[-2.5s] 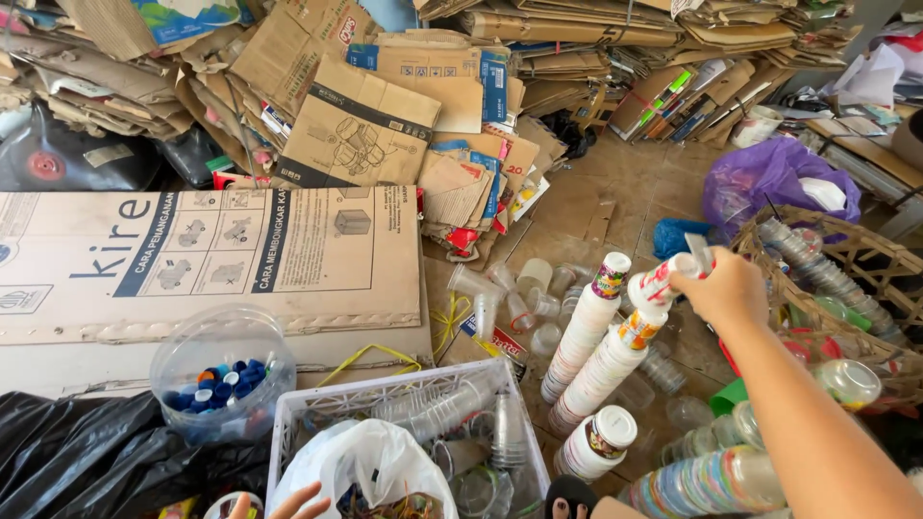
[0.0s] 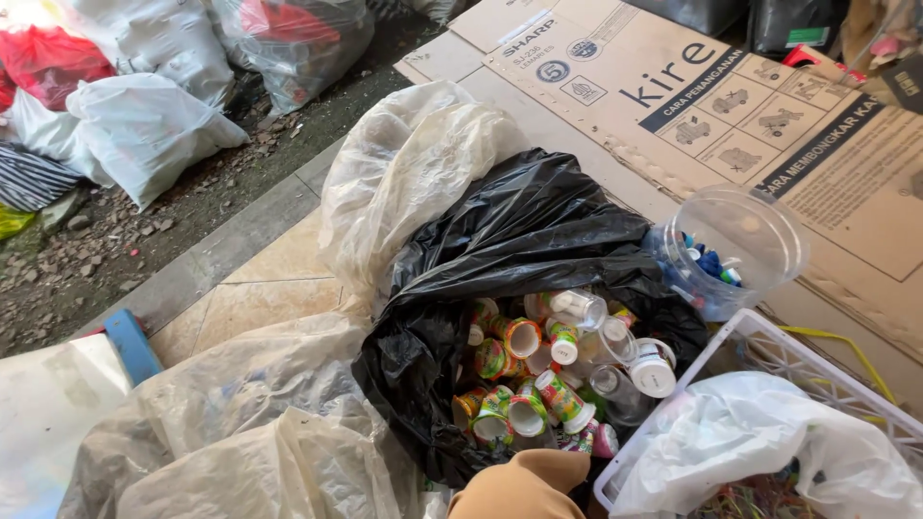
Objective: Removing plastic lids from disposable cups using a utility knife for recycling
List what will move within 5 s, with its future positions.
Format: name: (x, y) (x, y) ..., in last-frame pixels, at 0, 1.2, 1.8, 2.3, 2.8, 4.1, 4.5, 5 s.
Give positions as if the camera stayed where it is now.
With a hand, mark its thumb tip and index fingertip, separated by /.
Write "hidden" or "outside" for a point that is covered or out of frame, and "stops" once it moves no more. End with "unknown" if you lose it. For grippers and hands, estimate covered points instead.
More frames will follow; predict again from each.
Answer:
purple Ale-ale plastic cup: (580, 443) (580, 443) (580, 443) outside outside outside outside outside

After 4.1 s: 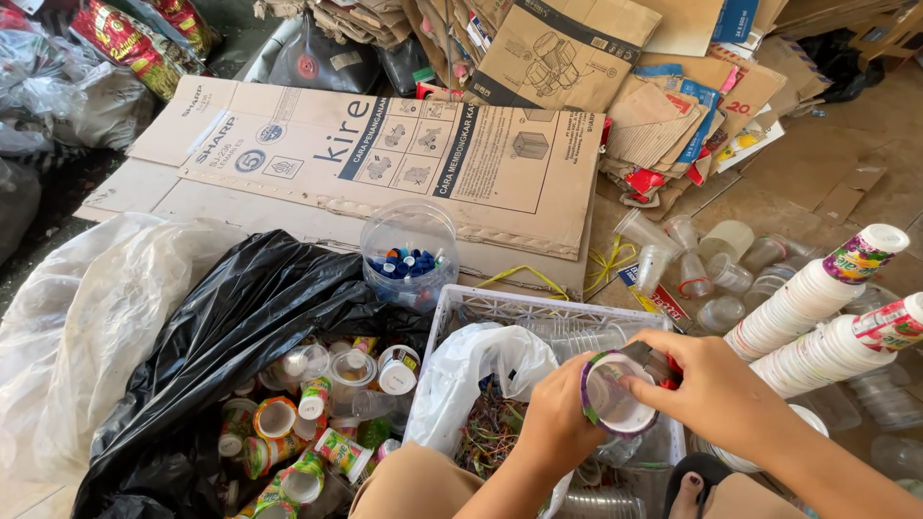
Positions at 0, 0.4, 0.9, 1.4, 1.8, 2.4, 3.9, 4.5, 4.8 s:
red utility knife: (662, 371) (690, 390) (701, 399) (702, 392) (706, 405) (673, 456) (648, 464) (649, 462) (660, 463)
purple Ale-ale plastic cup: (616, 392) (617, 393) (610, 412) (600, 380) (581, 355) (565, 373) (569, 389) (555, 391) (540, 386)
left hand: (622, 412)/(605, 359) (633, 414)/(605, 357) (632, 439)/(595, 369) (595, 405)/(572, 365) (571, 391)/(605, 360) (534, 411)/(597, 353) (528, 416)/(603, 367) (528, 431)/(574, 374) (510, 425)/(560, 363)
right hand: (635, 389)/(633, 367) (636, 377)/(633, 373) (643, 391)/(646, 395) (642, 380)/(646, 386) (647, 406)/(653, 372) (654, 433)/(658, 463) (636, 471)/(638, 491) (638, 457)/(652, 487) (642, 456)/(664, 487)

